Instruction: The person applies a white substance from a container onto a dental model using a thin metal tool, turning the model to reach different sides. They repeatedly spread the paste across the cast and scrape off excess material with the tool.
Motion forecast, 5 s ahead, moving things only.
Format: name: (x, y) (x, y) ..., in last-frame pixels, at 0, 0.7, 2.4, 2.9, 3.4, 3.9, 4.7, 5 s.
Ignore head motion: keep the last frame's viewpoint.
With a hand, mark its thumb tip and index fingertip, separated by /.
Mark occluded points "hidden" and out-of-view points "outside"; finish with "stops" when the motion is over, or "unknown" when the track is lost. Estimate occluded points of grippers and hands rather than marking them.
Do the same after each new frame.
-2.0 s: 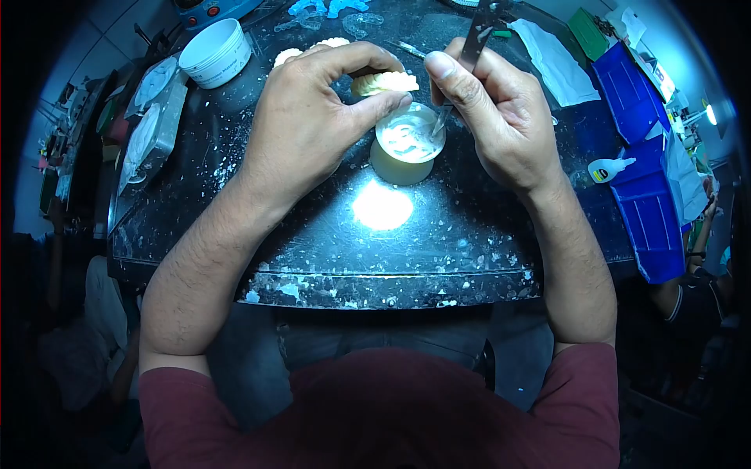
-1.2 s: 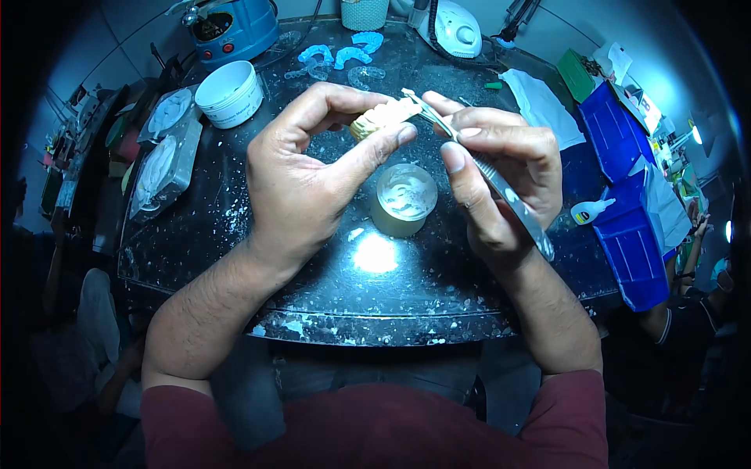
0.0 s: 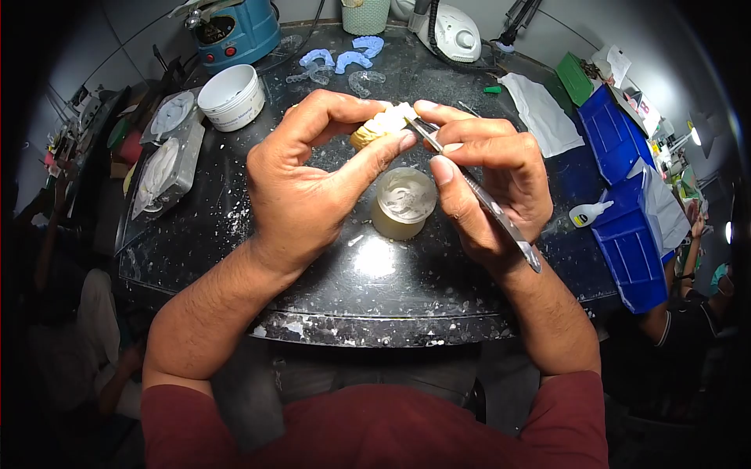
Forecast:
thin metal scalpel: (478, 191) (482, 191) (473, 201) (473, 200) (476, 200) (476, 197) (496, 178) (487, 193)
right hand: (432, 168)/(452, 154) (442, 172)/(463, 154) (436, 180)/(452, 160) (435, 179)/(446, 159) (436, 179)/(446, 161) (434, 176)/(448, 154) (463, 163)/(480, 143) (453, 180)/(473, 157)

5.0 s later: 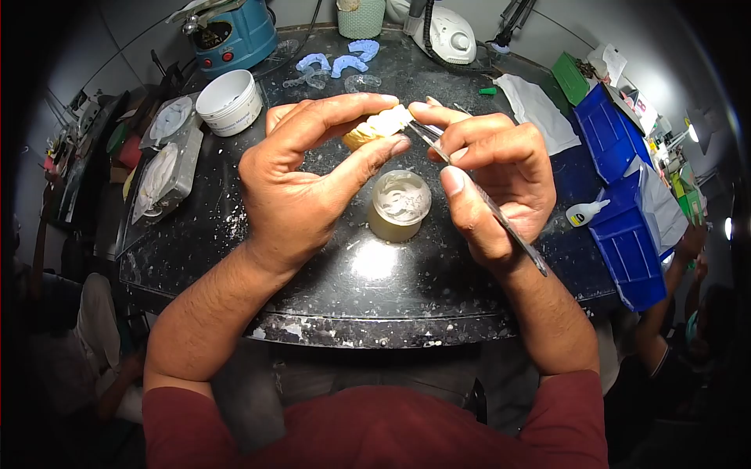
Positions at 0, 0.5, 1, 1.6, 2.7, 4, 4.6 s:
yellow dental arch model: (378, 127) (377, 126) (379, 127) (378, 127) (376, 130) (365, 143) (366, 143)
thin metal scalpel: (480, 193) (477, 193) (479, 192) (496, 172) (493, 171) (454, 205) (452, 204)
left hand: (375, 150)/(374, 106) (378, 152)/(376, 109) (374, 153)/(376, 109) (379, 154)/(380, 112) (378, 151)/(374, 106) (402, 189)/(380, 149) (400, 188)/(382, 146)
right hand: (446, 181)/(465, 159) (440, 177)/(458, 156) (439, 179)/(457, 154) (473, 159)/(490, 143) (470, 161)/(493, 137) (411, 199)/(422, 173) (414, 192)/(421, 175)

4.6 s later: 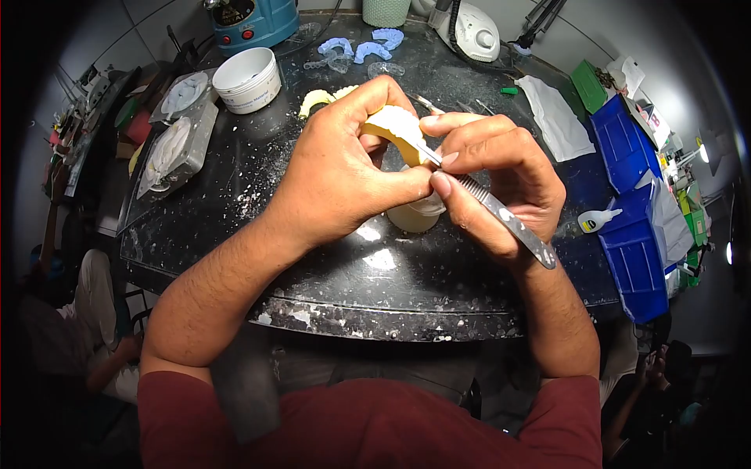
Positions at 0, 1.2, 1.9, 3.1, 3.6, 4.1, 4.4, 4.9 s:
yellow dental arch model: (399, 128) (411, 154) (418, 168) (404, 128) (406, 136) stops
thin metal scalpel: (483, 197) (493, 130) (489, 128) (474, 190) (478, 194) (470, 197) (484, 197) (481, 198)
left hand: (430, 177)/(415, 132) (425, 185)/(411, 150) (430, 235)/(422, 156) (430, 174)/(396, 112) (426, 178)/(398, 120) (429, 182)/(400, 125) (425, 184)/(400, 128) (422, 185)/(402, 121)
right hand: (445, 181)/(456, 165) (457, 123)/(455, 144) (453, 130)/(450, 154) (437, 178)/(447, 156) (444, 181)/(456, 160) (435, 179)/(445, 167) (446, 185)/(457, 166) (447, 185)/(454, 169)

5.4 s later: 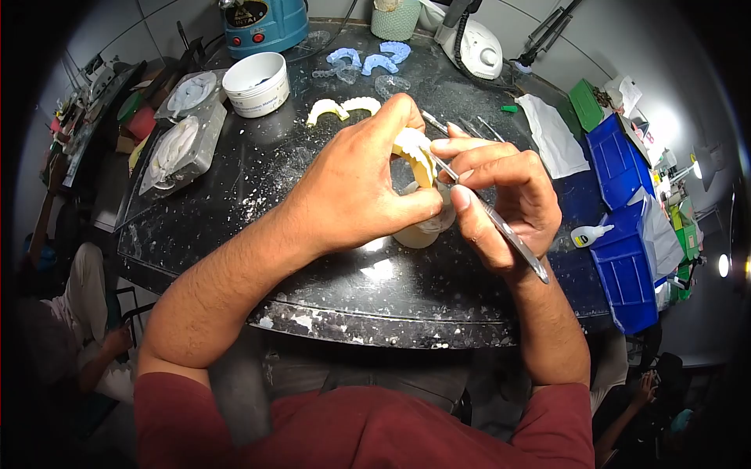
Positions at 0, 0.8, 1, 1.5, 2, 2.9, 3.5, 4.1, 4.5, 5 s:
thin metal scalpel: (488, 212) (495, 203) (487, 203) (494, 193) (488, 198) (493, 207) (490, 204) (492, 205) (488, 205) (494, 204)
left hand: (436, 198)/(410, 143) (423, 187)/(408, 143) (425, 189)/(406, 145) (425, 191)/(411, 133) (427, 196)/(417, 137) stops

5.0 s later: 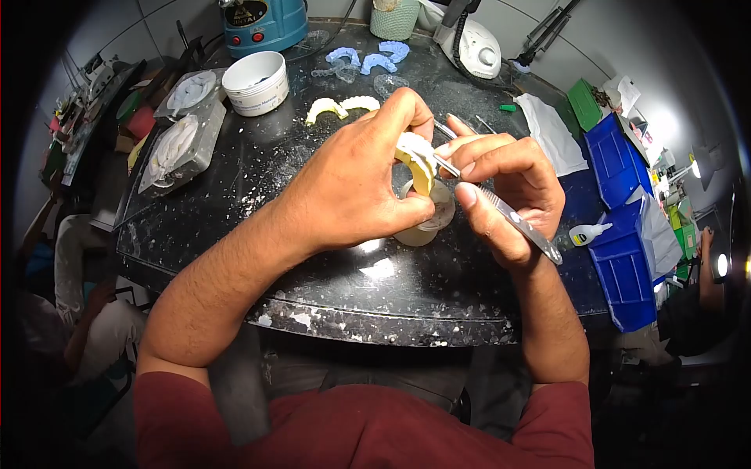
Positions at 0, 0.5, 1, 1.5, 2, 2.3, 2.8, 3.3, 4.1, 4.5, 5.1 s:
yellow dental arch model: (418, 156) (418, 156) (419, 158) (419, 159) (417, 158) (417, 158) (420, 161) (421, 162) (427, 160) (433, 174) (431, 184)
thin metal scalpel: (493, 200) (490, 204) (493, 208) (489, 207) (487, 204) (491, 205) (486, 211) (508, 184) (510, 190) (524, 194) (524, 196)
left hand: (424, 195)/(418, 136) (424, 202)/(419, 140) (423, 200)/(420, 139) (430, 200)/(420, 142) (428, 195)/(419, 139) (427, 200)/(420, 142) (428, 199)/(419, 141) (422, 216)/(435, 138) (439, 188)/(456, 123) (425, 200)/(461, 139) (406, 213)/(461, 152)
right hand: (459, 198)/(472, 176) (458, 198)/(467, 179) (459, 201)/(469, 182) (458, 201)/(465, 179) (455, 201)/(463, 179) (457, 199)/(467, 180) (452, 201)/(461, 182) (507, 170)/(510, 151) (456, 172)/(467, 155) (463, 174)/(483, 159) (459, 190)/(479, 165)

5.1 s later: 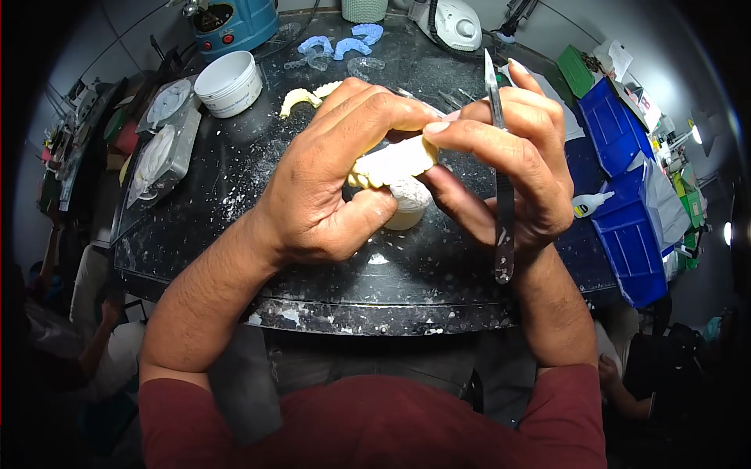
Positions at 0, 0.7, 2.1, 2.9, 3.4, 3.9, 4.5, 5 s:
yellow dental arch model: (394, 162) (389, 164) (382, 170) (388, 158) (374, 146) (381, 141) (376, 140) (373, 124)
thin metal scalpel: (502, 164) (490, 167) (477, 169) (531, 154) (486, 162) (524, 153) (494, 174) (491, 190)
left hand: (372, 196)/(425, 123) (376, 196)/(423, 130) (378, 193)/(415, 143) (370, 189)/(416, 135) (377, 165)/(405, 125) (363, 172)/(407, 108) (359, 167)/(404, 102) (361, 146)/(392, 91)
right hand: (430, 165)/(442, 134) (423, 169)/(426, 140) (420, 166)/(413, 151) (448, 202)/(475, 113) (463, 204)/(447, 172) (502, 153)/(476, 145) (446, 158)/(448, 129) (433, 164)/(437, 142)

